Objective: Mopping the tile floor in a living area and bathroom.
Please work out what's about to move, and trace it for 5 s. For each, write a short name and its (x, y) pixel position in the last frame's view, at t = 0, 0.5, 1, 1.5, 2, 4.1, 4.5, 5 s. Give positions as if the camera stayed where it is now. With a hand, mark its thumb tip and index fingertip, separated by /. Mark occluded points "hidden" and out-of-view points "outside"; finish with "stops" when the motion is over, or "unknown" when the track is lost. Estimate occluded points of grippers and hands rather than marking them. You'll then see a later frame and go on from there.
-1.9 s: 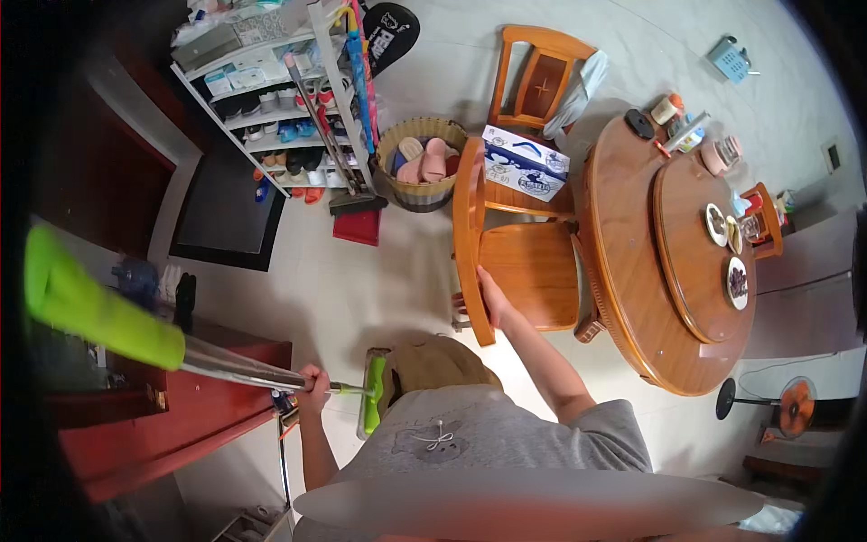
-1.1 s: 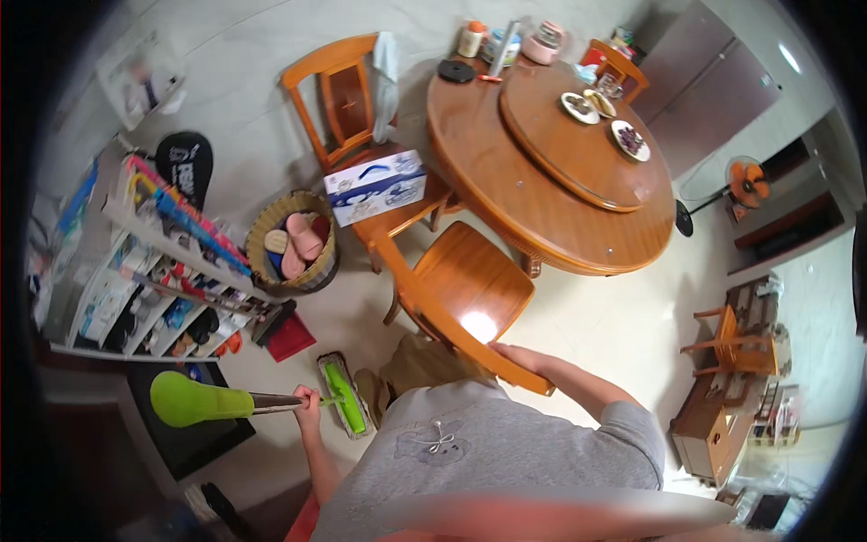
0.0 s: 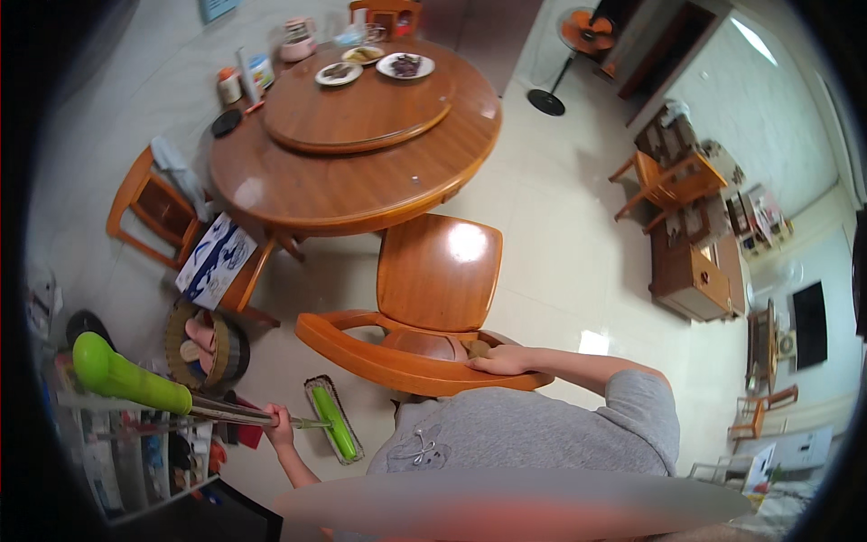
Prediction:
green flat mop with metal pole: (264, 419) (371, 323) (511, 276) (616, 302) (663, 255) (695, 214) (724, 193) (659, 128)
wooden dining chair: (431, 301) (525, 267) (587, 253) (629, 243) (656, 232) (668, 228) stops
left hand: (283, 406)/(281, 414) (387, 314)/(386, 324) (515, 265)/(517, 274) (616, 289)/(618, 299) (659, 249)/(663, 256) (697, 217)/(695, 216) (696, 209)/(695, 210) (632, 146)/(632, 147)
right hand: (466, 358)/(483, 366) (590, 271)/(585, 284) (668, 257)/(661, 272) (708, 255)/(703, 265) (716, 227)/(713, 237) (734, 213)/(729, 211) (775, 167)/(771, 167) (720, 136)/(719, 139)

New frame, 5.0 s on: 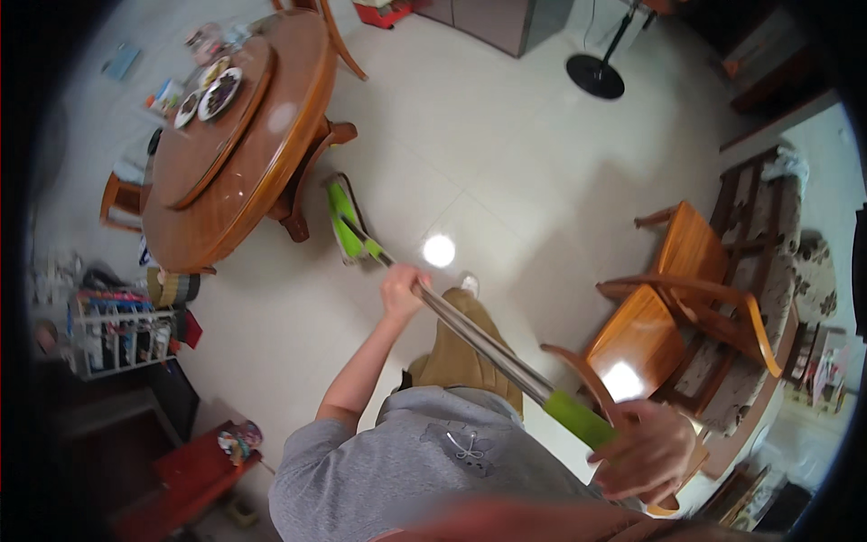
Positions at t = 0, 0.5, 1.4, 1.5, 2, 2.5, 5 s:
green flat mop with metal pole: (420, 290) (373, 144) (344, 146) (351, 142) (361, 180) (366, 157) (436, 202)
left hand: (426, 273)/(421, 277) (361, 166)/(355, 168) (327, 164)/(324, 162) (331, 161)/(329, 160) (347, 199)/(351, 196) (351, 179)/(353, 176) (444, 219)/(441, 216)
right hand: (635, 501)/(619, 498) (458, 194)/(452, 183) (389, 175)/(384, 169) (397, 174)/(392, 168) (428, 256)/(422, 245) (433, 212)/(428, 205) (556, 255)/(552, 242)

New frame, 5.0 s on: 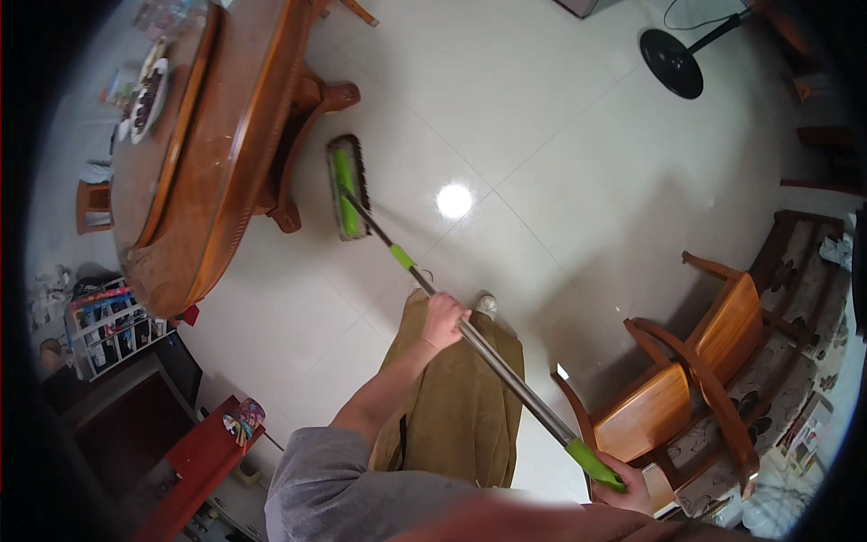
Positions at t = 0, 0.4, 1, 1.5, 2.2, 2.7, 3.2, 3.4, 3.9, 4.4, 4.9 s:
green flat mop with metal pole: (454, 318) (410, 229) (450, 279) (404, 351) (224, 437) (214, 468) (181, 393) (189, 356) (155, 403) (179, 468) (167, 463)
left hand: (462, 311)/(459, 310) (406, 235)/(406, 227) (457, 279)/(453, 274) (434, 333)/(429, 332) (255, 412)/(253, 416) (245, 441)/(244, 439) (203, 377)/(203, 374) (195, 354)/(194, 352) (172, 382)/(173, 384) (203, 444)/(205, 448) (196, 442)/(195, 441)
right hand: (598, 483)/(602, 451) (520, 328)/(513, 306) (627, 383)/(613, 362) (634, 537)/(629, 528) (211, 497)/(207, 488) (179, 505)/(177, 496) (180, 508)/(179, 501) (234, 509)/(233, 505) (135, 486)/(136, 484) (137, 493)/(141, 491) (122, 502)/(123, 498)

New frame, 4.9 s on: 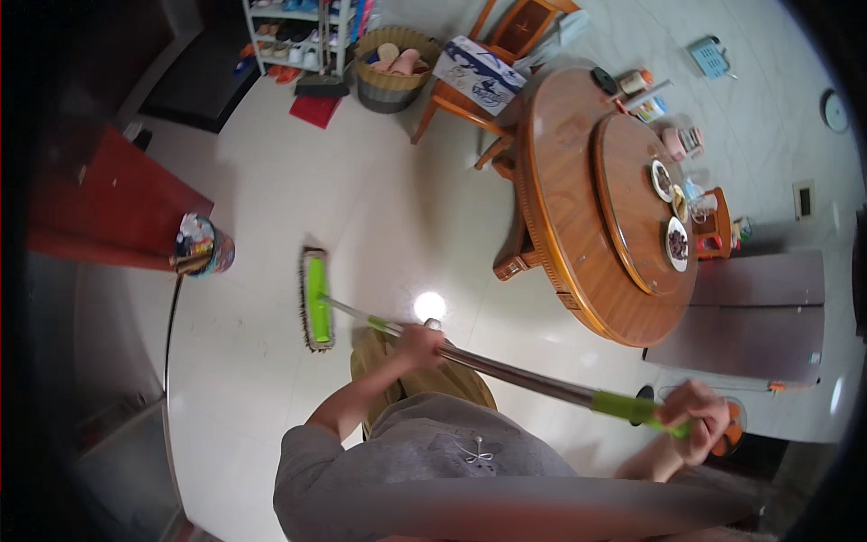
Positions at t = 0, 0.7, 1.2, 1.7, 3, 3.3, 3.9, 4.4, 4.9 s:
green flat mop with metal pole: (438, 348) (517, 180) (509, 141) (466, 162) (464, 30) (431, 21) (413, 21) (416, 26) outside
left hand: (439, 355)/(433, 349) (500, 201)/(500, 196) (499, 163)/(498, 159) (468, 205)/(459, 204) (464, 83)/(458, 80) (435, 79)/(427, 78) (401, 92)/(395, 87) (411, 95)/(404, 91) (383, 59)/(373, 57)
right hand: (695, 425)/(681, 415) (575, 269)/(574, 267) (566, 209)/(567, 205) (677, 131)/(683, 136) outside outside outside outside outside

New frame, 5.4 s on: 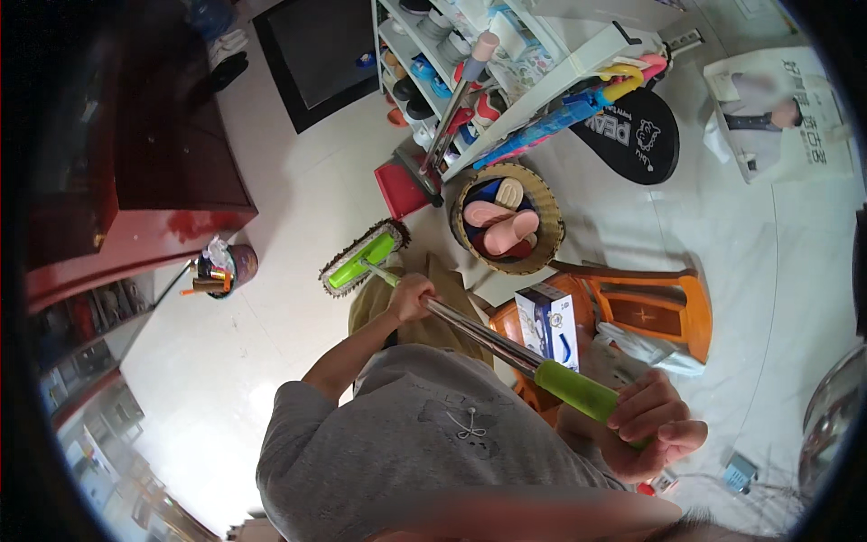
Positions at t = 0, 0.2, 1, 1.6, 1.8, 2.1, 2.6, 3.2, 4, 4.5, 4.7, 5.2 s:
green flat mop with metal pole: (428, 302) (435, 303) (423, 270) (416, 268) (374, 261) (311, 250) (318, 181) (224, 267) (194, 89) outside outside outside
left hand: (437, 305)/(425, 300) (437, 294)/(425, 294) (428, 278)/(421, 274) (428, 263)/(424, 263) (393, 254)/(390, 255) (349, 233)/(342, 235) (374, 178)/(371, 173) (297, 250)/(294, 254) (281, 128)/(278, 122) (261, 2)/(262, 2) (255, 8)/(254, 8) (244, 18)/(243, 18)
right hand: (643, 440)/(664, 431) (662, 424)/(681, 406) (670, 338)/(671, 330) (667, 388)/(667, 386) (593, 429)/(591, 426) (466, 441)/(455, 425) (357, 347)/(374, 327) (109, 244)/(126, 254) unknown

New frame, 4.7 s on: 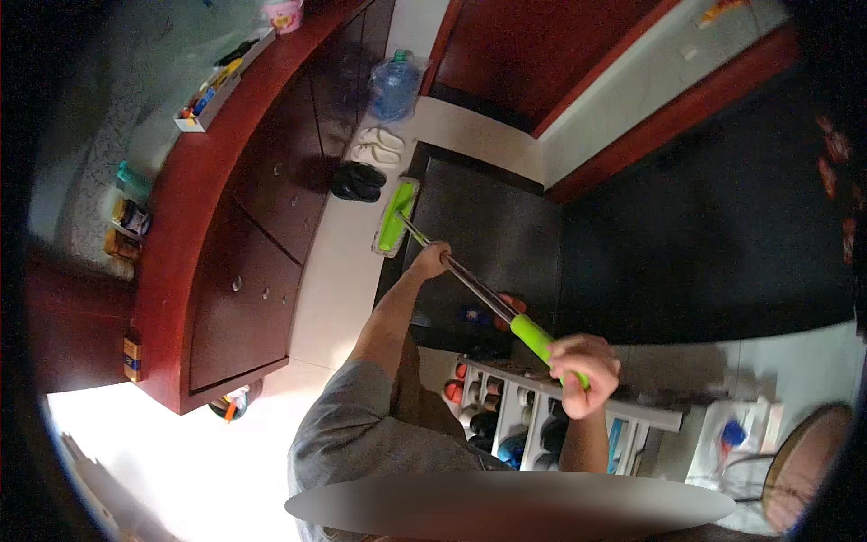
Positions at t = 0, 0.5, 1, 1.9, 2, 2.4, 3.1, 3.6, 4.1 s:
green flat mop with metal pole: (446, 260) (423, 247) (388, 343) (427, 215) (424, 215) (400, 255) (417, 290) (460, 221) (381, 338)
left hand: (444, 259)/(444, 258) (427, 275)/(426, 269) (392, 364)/(385, 363) (435, 226)/(427, 228) (438, 223)/(429, 226) (422, 252)/(413, 257) (429, 298)/(422, 299) (474, 231)/(472, 226) (404, 327)/(399, 327)
right hand: (567, 373)/(559, 367) (636, 168)/(625, 164) (532, 227)/(530, 236) (597, 275)/(597, 277) (577, 296)/(582, 296) (604, 341)/(605, 329) (660, 228)/(648, 244) (670, 208)/(657, 204) (603, 243)/(607, 249)

